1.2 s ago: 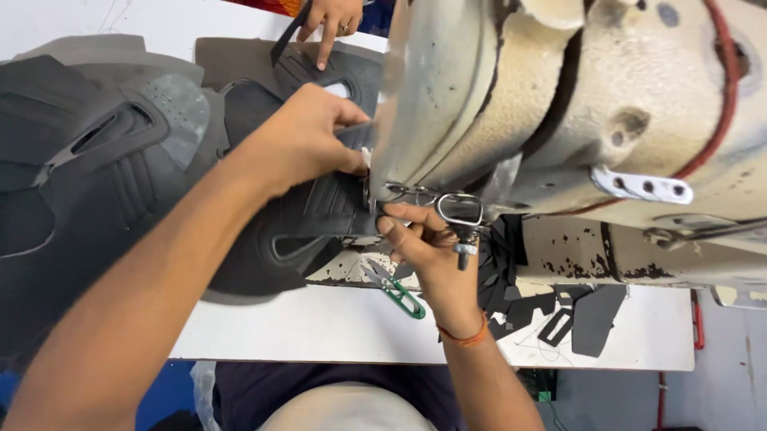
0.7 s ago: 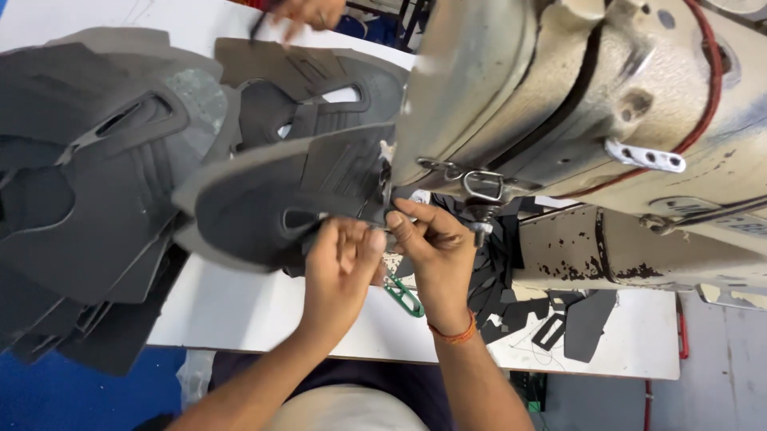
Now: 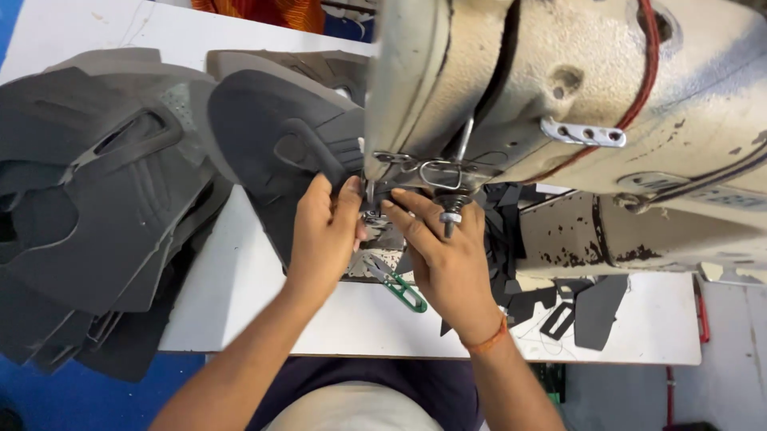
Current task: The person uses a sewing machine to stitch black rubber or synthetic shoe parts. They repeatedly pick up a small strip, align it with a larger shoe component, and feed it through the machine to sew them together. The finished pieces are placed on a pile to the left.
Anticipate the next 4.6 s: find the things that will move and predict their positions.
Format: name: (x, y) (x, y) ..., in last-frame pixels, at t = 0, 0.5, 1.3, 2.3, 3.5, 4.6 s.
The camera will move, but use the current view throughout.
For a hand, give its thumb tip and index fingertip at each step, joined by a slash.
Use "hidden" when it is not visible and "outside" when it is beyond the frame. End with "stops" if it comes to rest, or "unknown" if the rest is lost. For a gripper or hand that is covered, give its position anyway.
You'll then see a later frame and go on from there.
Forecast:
black shoe upper with grey toe edge: (314, 162) (318, 150) (320, 152) (361, 159) stops
flat dark grey shoe upper: (96, 168) (96, 168) (96, 168) (96, 168) outside (90, 171)
left hand: (359, 183)/(365, 195) (359, 172)/(346, 192) (353, 183)/(349, 199) (275, 216)/(262, 195) outside (175, 269)/(114, 224)
right hand: (412, 237)/(392, 206) (426, 244)/(401, 214) (632, 278)/(644, 294) (407, 309)/(409, 285) (412, 309)/(414, 288) (412, 332)/(414, 308)

